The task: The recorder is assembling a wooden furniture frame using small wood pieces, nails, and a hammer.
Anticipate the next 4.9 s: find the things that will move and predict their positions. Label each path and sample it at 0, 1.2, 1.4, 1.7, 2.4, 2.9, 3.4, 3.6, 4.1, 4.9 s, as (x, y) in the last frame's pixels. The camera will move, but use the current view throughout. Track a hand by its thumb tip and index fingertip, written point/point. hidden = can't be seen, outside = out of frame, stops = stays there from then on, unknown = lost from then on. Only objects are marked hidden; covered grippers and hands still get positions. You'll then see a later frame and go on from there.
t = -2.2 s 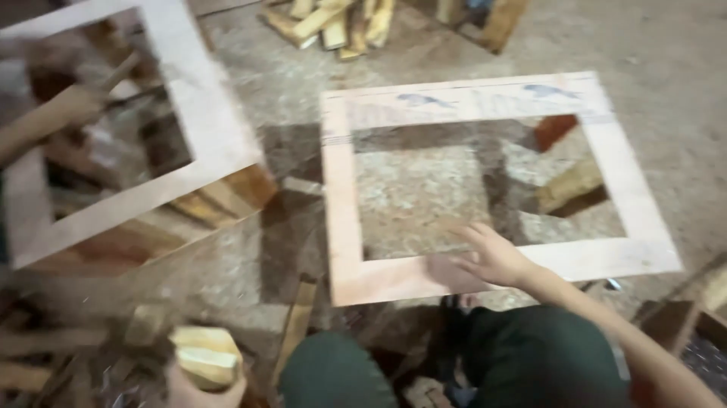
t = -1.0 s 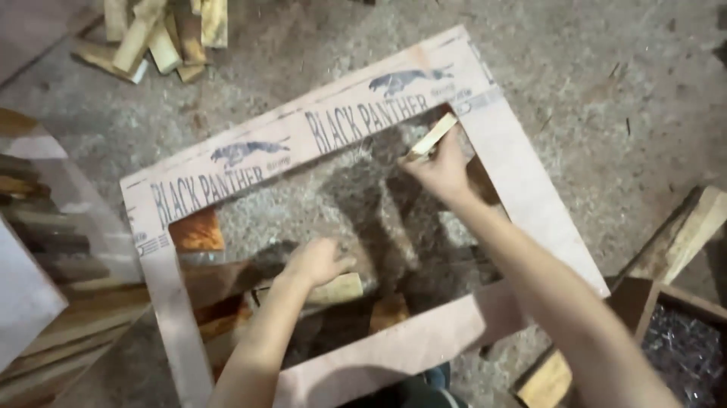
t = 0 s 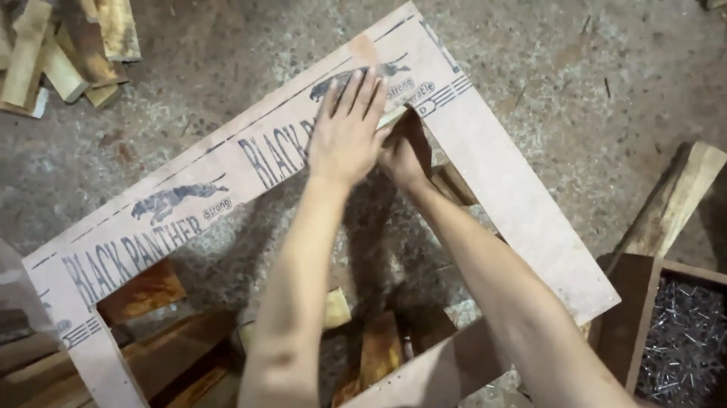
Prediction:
plywood frame printed Black Panther: (318, 244) (327, 231) (284, 223) (291, 202) (349, 212) (330, 258) (337, 237) stops
pale wooden slat: (394, 120) (663, 243) (615, 233) (558, 223) (616, 345) (443, 189) (469, 110) (468, 110) (455, 116) (190, 203)
left hand: (388, 122)/(380, 73) (225, 381)/(216, 356) outside (200, 391)/(196, 376) (195, 374)/(196, 354) (174, 374)/(165, 349) (442, 129)/(444, 81) (456, 114)/(462, 68) (449, 130)/(458, 82) (158, 216)/(169, 196)
right hand: (372, 129)/(397, 94) (640, 214)/(654, 160) (599, 207)/(610, 181) (531, 191)/(544, 163) (579, 320)/(632, 293) (415, 210)/(472, 142) (428, 124)/(466, 84) (436, 123)/(455, 94) (452, 129)/(453, 105) (202, 208)/(204, 192)

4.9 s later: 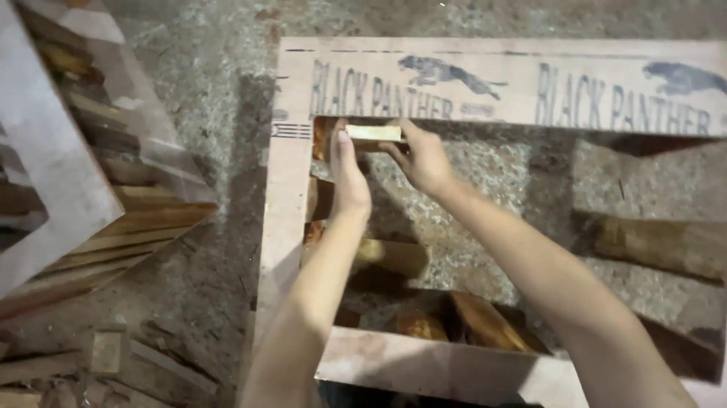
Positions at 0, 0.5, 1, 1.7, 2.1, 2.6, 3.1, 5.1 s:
plywood frame printed Black Panther: (528, 232) (528, 232) (528, 232) (527, 222) (527, 221) (524, 221) (524, 223) (497, 157)
pale wooden slat: (374, 136) (365, 132) (364, 135) (371, 133) (369, 132) (368, 135) (369, 136) (361, 93)
left hand: (343, 136)/(347, 119) (345, 134)/(335, 125) (343, 136)/(336, 124) (337, 160)/(293, 102) stops
right hand: (386, 146)/(394, 132) (372, 142)/(372, 127) (369, 146)/(371, 134) (369, 125)/(369, 127) (357, 124)/(367, 116) (356, 118)/(370, 109) (355, 120)/(368, 119) (705, 369)/outside

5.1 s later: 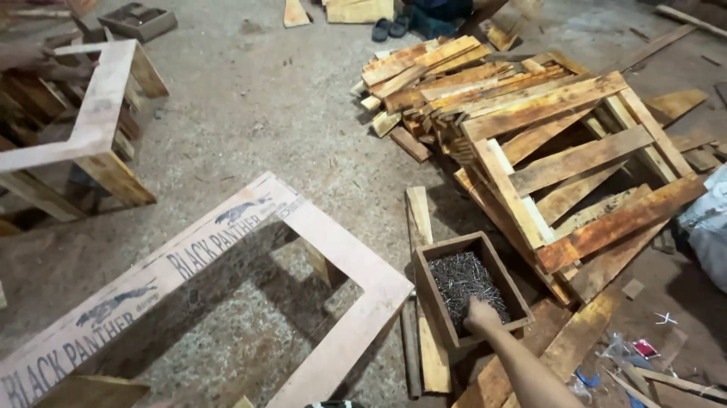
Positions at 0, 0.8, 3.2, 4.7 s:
hammer with wooden handle: (410, 343) (410, 343) (456, 352) (301, 318)
handful of nails: (477, 306) (410, 311) hidden (308, 369)
right hand: (468, 319)/(475, 303) (407, 286)/(404, 277) (433, 372)/(436, 376) (304, 360)/(305, 358)

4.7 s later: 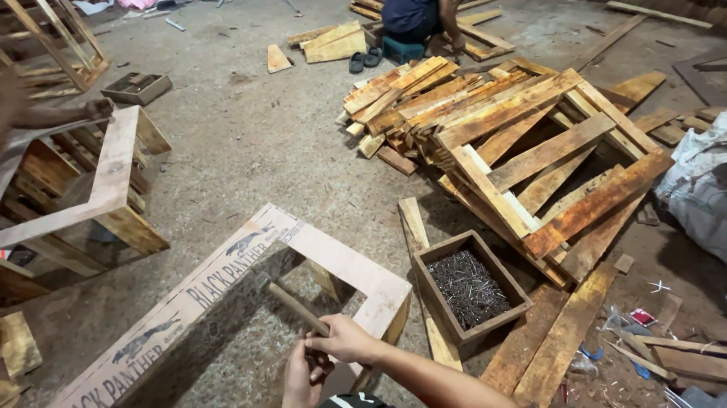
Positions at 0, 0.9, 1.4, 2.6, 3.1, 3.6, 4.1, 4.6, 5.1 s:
hammer with wooden handle: (302, 312) (306, 318) (304, 323) (227, 316) (204, 331) (184, 375) (150, 386) (155, 391) (170, 373)
handful of nails: (316, 363) (317, 367) (321, 363) (199, 373) outside outside outside outside outside
left hand: (301, 339)/(321, 336) (303, 338)/(324, 334) (307, 336)/(327, 340) (200, 364)/(199, 358) (98, 398)/(93, 396) outside outside/(89, 407) outside/(93, 405) outside
right hand: (308, 346)/(309, 346) (314, 354)/(311, 346) (315, 355)/(313, 347) (210, 340)/(224, 348) (189, 361)/(198, 370) (171, 393)/(182, 397) (129, 399)/(148, 405) (131, 397)/(147, 402) (151, 383)/(168, 393)

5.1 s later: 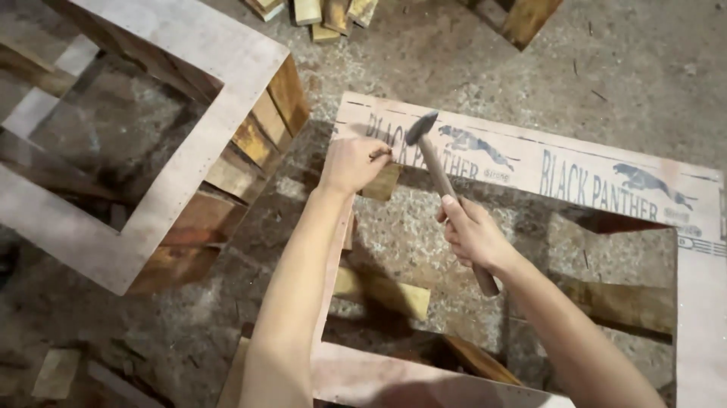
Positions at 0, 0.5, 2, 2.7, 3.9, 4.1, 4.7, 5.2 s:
hammer with wooden handle: (450, 201) (450, 201) (497, 147) (436, 204) (447, 188) (443, 189) (422, 175) (423, 167)
handful of nails: (378, 154) (359, 160) hidden hidden (357, 137) (360, 139) (362, 142) (346, 130)
left hand: (386, 157)/(385, 153) (368, 157)/(366, 133) (363, 158)/(364, 138) (365, 149)/(360, 133) (365, 136)/(365, 130) (369, 138)/(367, 132) (371, 141)/(370, 135) (357, 124)/(355, 116)
right hand: (447, 202)/(442, 224) (446, 202)/(452, 225) (433, 195)/(430, 193) (425, 214)/(433, 227) (435, 197)/(436, 202) (428, 199)/(434, 207) (411, 188)/(415, 194) (414, 173)/(422, 188)

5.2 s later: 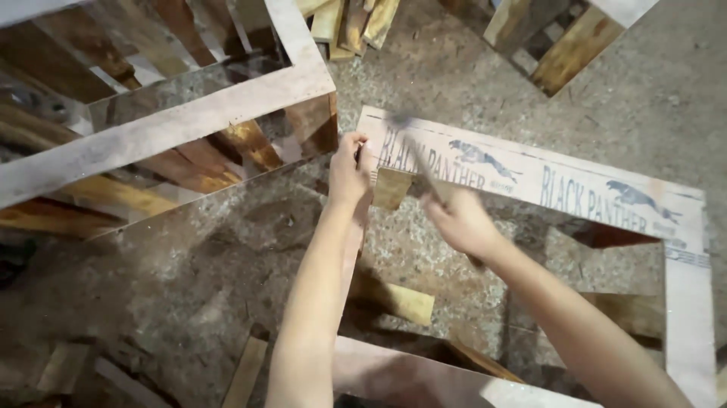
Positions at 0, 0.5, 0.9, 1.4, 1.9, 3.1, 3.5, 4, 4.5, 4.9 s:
yellowish wooden slat: (392, 299) (392, 299) (392, 299) (392, 299) (392, 299) hidden (495, 320) (630, 336) (689, 304) (700, 281)
hammer with wooden handle: (434, 190) (430, 204) (433, 206) (519, 279) outside hidden hidden outside stops
handful of nails: (359, 152) (356, 158) (361, 164) (364, 167) (180, 365) hidden hidden hidden hidden hidden
left hand: (370, 148)/(368, 140) (362, 149)/(358, 140) (365, 156)/(361, 146) (366, 167)/(365, 159) (147, 353)/(162, 351) outside outside (554, 347)/(541, 311) (616, 314)/(601, 306) (668, 275)/(666, 250)
right hand: (425, 196)/(432, 209) (423, 211)/(424, 218) (422, 221)/(425, 232) (503, 301)/(508, 314) outside (399, 277)/(398, 267) (511, 310)/(511, 298) (572, 347)/(570, 321) (588, 311)/(625, 306) (610, 281)/(644, 278)

